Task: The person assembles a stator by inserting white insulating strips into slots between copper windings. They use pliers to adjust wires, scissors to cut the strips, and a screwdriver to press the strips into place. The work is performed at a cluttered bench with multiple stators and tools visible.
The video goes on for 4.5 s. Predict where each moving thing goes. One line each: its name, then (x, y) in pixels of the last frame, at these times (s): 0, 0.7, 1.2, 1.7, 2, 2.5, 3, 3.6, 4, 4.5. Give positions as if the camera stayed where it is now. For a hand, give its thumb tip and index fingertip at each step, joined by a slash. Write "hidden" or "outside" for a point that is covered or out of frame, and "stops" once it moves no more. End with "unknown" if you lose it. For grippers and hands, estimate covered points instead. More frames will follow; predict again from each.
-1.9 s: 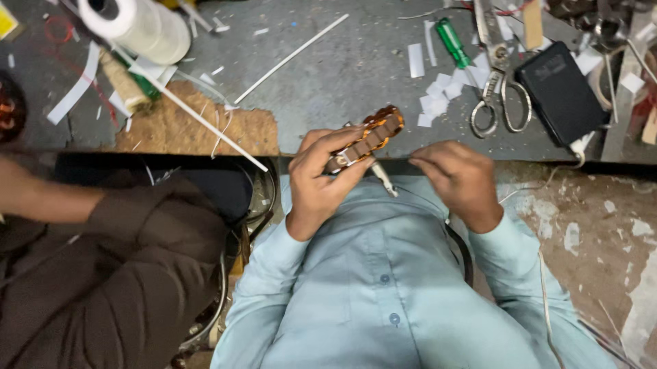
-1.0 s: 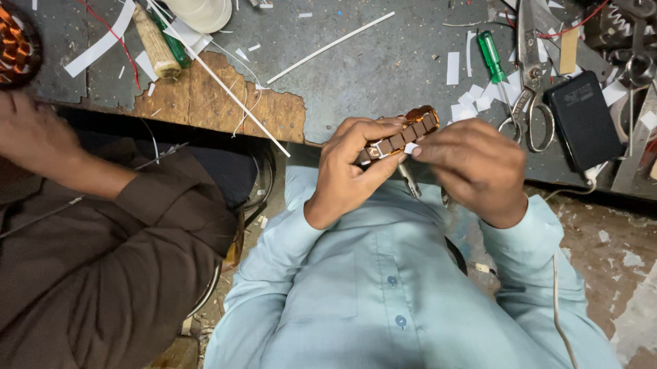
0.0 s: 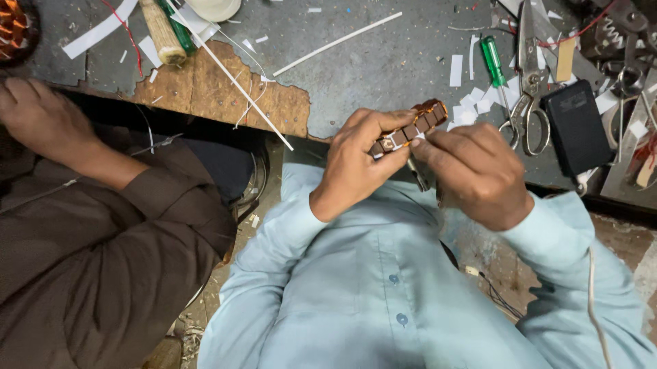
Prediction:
copper-wound stator with shaft: (409, 131) (413, 138) (411, 140) (415, 134) (410, 142) (404, 156) (400, 159) (398, 158) (406, 157) (406, 156)
small white insulating paper piece: (419, 137) (420, 150) (417, 153) (417, 145) (414, 151) (411, 174) (410, 182) (413, 182) hidden hidden
left hand: (406, 148)/(405, 120) (408, 156)/(411, 126) (409, 158)/(412, 126) (408, 155)/(414, 121) (410, 162)/(414, 126) (403, 183)/(408, 152) (402, 197)/(406, 165) (404, 196)/(407, 165) (426, 193)/(424, 164) (428, 194)/(420, 160)
right hand: (428, 166)/(417, 144) (437, 179)/(424, 151) (438, 175)/(420, 149) (433, 164)/(427, 139) (421, 158)/(427, 125) (415, 183)/(422, 152) (414, 199)/(419, 165) (417, 198)/(423, 168) (436, 184)/(445, 169) (444, 178)/(445, 162)

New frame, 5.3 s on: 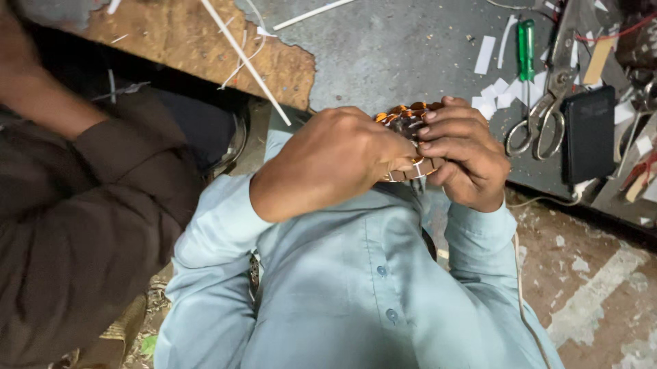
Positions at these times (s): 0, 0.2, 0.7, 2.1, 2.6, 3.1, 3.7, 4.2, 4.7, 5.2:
copper-wound stator with shaft: (413, 141) (400, 140) (395, 139) (427, 107) (431, 111) (434, 114) (432, 116) (434, 117) (424, 111) (424, 107)
green-handled screwdriver: (526, 68) (526, 68) (526, 68) (604, 132) (515, 136) (510, 139) (526, 158) (528, 157) (499, 72) (499, 72)
left hand: (408, 168)/(402, 161) (397, 171)/(388, 161) (392, 171)/(387, 156) (406, 127)/(412, 87) (425, 141)/(440, 90) (427, 147)/(445, 94) (425, 139)/(436, 102) (427, 137)/(437, 102) (415, 134)/(421, 96) (416, 131)/(421, 92)
right hand: (431, 170)/(427, 147) (416, 179)/(412, 146) (420, 173)/(416, 141) (597, 133)/(622, 115) (489, 145)/(547, 125) (497, 145)/(533, 121) (521, 156)/(567, 142) (528, 152)/(573, 142) (496, 126)/(501, 108) (443, 151)/(480, 119)

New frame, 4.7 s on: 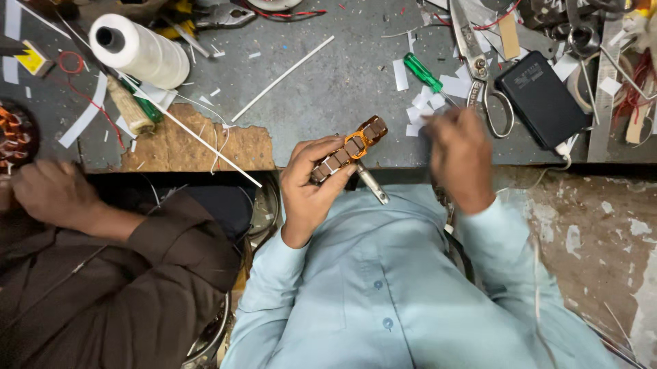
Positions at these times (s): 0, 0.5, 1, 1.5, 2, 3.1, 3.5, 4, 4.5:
copper-wound stator with shaft: (348, 151) (347, 148) (349, 147) (348, 149) (349, 150) (343, 149) (349, 155) (352, 172) (349, 171)
small white insulating paper piece: hidden (414, 115) (418, 142) (378, 162) (362, 156) (355, 153) (361, 165) (376, 184) (376, 185)
left hand: (352, 169)/(338, 142) (352, 167)/(336, 140) (354, 168)/(338, 139) (356, 167)/(341, 138) (357, 168)/(342, 139) (352, 162)/(338, 143) (360, 177)/(342, 147) (370, 206)/(352, 177) (373, 205)/(347, 171)
right hand: (435, 130)/(428, 116) (403, 167)/(419, 130) (408, 176)/(420, 148) (400, 162)/(392, 154) (387, 157)/(374, 152) (368, 171)/(352, 161) (366, 167)/(362, 129) (381, 200)/(369, 165) (378, 196)/(371, 165)

